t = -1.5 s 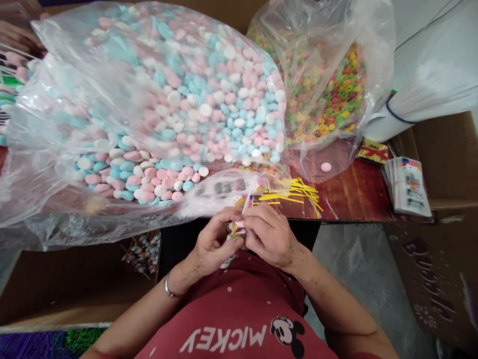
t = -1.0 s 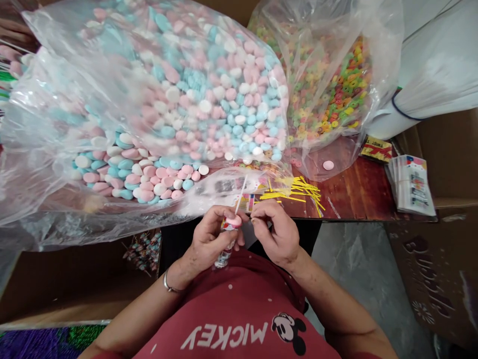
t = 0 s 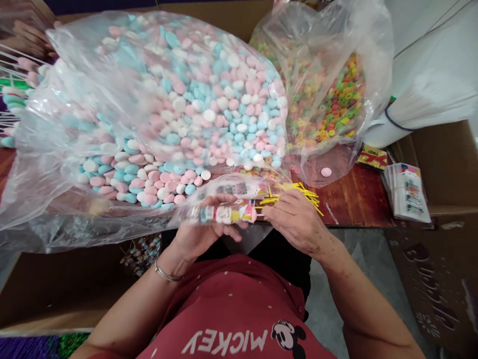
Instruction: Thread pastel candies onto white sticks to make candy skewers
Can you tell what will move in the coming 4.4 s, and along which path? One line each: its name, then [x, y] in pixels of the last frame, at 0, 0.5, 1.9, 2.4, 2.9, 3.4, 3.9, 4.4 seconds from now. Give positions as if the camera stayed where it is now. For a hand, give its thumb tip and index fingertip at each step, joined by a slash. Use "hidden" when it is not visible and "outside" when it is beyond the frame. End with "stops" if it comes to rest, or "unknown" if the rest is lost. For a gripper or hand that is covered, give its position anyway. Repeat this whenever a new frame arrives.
pastel candy skewer in a clear printed wrapper: [228, 213] [227, 194] [245, 180] [243, 182] [246, 184] [232, 198] [234, 194] [243, 200]
left hand: [217, 201]/[235, 202] [227, 158]/[228, 169] [249, 200]/[253, 199] [248, 197]/[247, 205] [234, 188]/[236, 196] [218, 156]/[235, 167] [239, 163]/[240, 177] [249, 174]/[250, 186]
right hand: [266, 216]/[258, 217] [243, 227]/[234, 237] [253, 211]/[252, 225] [250, 217]/[249, 203] [256, 213]/[250, 210] [257, 230]/[243, 234] [265, 215]/[254, 209] [257, 212]/[250, 214]

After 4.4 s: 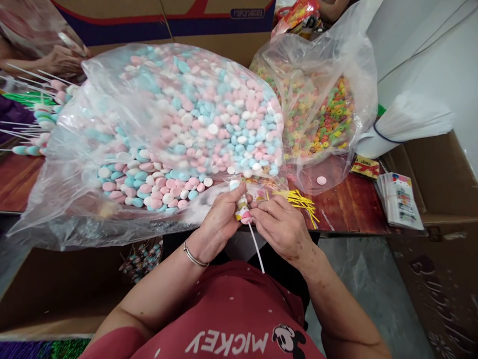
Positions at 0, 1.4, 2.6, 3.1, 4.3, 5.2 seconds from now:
pastel candy skewer in a clear printed wrapper: [241, 204] [248, 204] [246, 197] [248, 190] [247, 193] [248, 200]
left hand: [247, 181]/[249, 192] [249, 217]/[241, 208] [246, 222]/[242, 239] [241, 215]/[247, 221] [240, 216]/[243, 226] [244, 214]/[239, 226]

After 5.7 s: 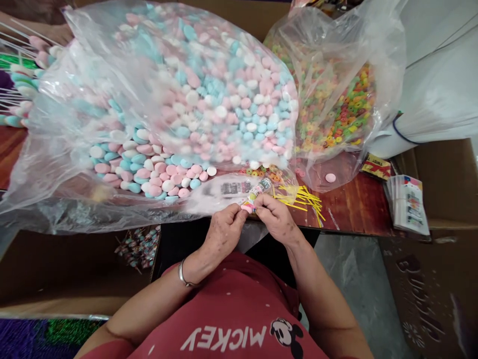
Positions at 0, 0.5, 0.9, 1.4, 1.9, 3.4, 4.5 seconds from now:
pastel candy skewer in a clear printed wrapper: [254, 196] [252, 188] [253, 186] [255, 188] [258, 190] [231, 197] [238, 199]
left hand: [246, 211]/[241, 224] [245, 211]/[241, 214] [254, 226]/[258, 217] [250, 225]/[257, 213] [241, 218]/[235, 198] [239, 172]/[238, 187] [240, 175]/[241, 186]
right hand: [257, 209]/[259, 215] [255, 210]/[253, 213] [259, 203]/[257, 202] [256, 212]/[253, 219] [267, 223]/[267, 230] [256, 222]/[241, 203] [263, 212]/[263, 219]

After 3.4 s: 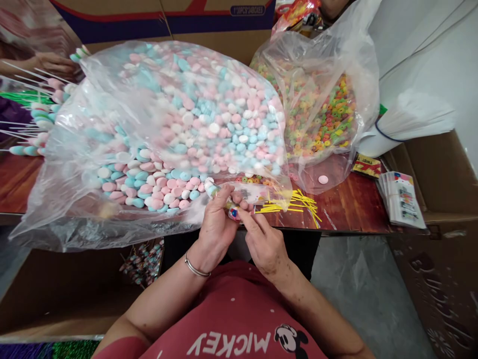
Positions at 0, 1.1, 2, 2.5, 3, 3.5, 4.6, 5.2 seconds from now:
pastel candy skewer in a clear printed wrapper: [226, 204] [233, 205] [225, 206] [231, 202] [244, 198] [236, 201] [253, 247] [252, 221]
left hand: [231, 181]/[232, 194] [231, 183]/[234, 193] [208, 171]/[222, 184] [240, 184]/[237, 198] [225, 179]/[241, 185] [243, 179]/[235, 188] [235, 226]/[257, 223] [257, 233]/[260, 220]
right hand: [251, 227]/[235, 209] [257, 217]/[258, 223] [249, 233]/[251, 244] [247, 229]/[245, 242] [261, 221]/[257, 229] [255, 215]/[245, 201] [269, 225]/[261, 229] [273, 218]/[266, 217]

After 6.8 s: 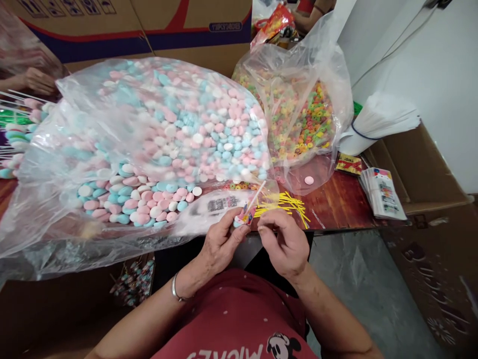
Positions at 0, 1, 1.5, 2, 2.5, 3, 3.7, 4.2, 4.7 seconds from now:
pastel candy skewer in a clear printed wrapper: [240, 220] [245, 231] [234, 262] [232, 259] [226, 274] [240, 251] [228, 260] [229, 263] [226, 256]
left hand: [247, 227]/[247, 213] [252, 233]/[254, 224] [249, 243]/[249, 244] [253, 240]/[247, 256] [257, 261]/[246, 272] [247, 244]/[246, 255] [244, 241]/[239, 248] [242, 241]/[238, 246] [239, 237]/[234, 240]
right hand: [263, 227]/[259, 228] [250, 222]/[253, 227] [247, 244]/[240, 244] [255, 234]/[246, 236] [254, 256]/[256, 260] [294, 205]/[286, 206] [297, 188]/[296, 194] [292, 199]/[290, 205] [303, 195]/[301, 199]

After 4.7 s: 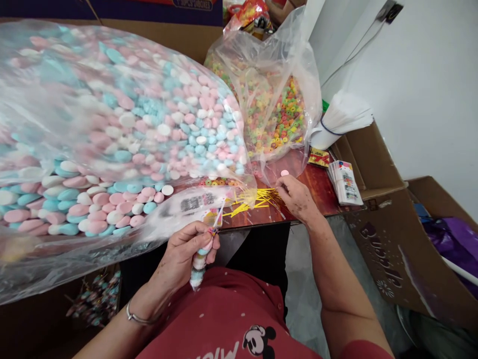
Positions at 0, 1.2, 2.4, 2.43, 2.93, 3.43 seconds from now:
pastel candy skewer in a clear printed wrapper: [201, 256] [214, 252] [192, 276] [193, 278] [218, 219] [213, 225]
yellow twist tie: [275, 191] [226, 217] hidden hidden [228, 208] hidden
left hand: [214, 235]/[210, 238] [228, 227]/[223, 232] [222, 269]/[227, 262] [222, 272]/[227, 264] [224, 232]/[235, 231] [185, 273]/[208, 281]
right hand: [279, 187]/[276, 191] [232, 218]/[228, 223] [223, 259]/[225, 268] [222, 262]/[225, 269] [238, 206]/[232, 213] [220, 227]/[216, 237]

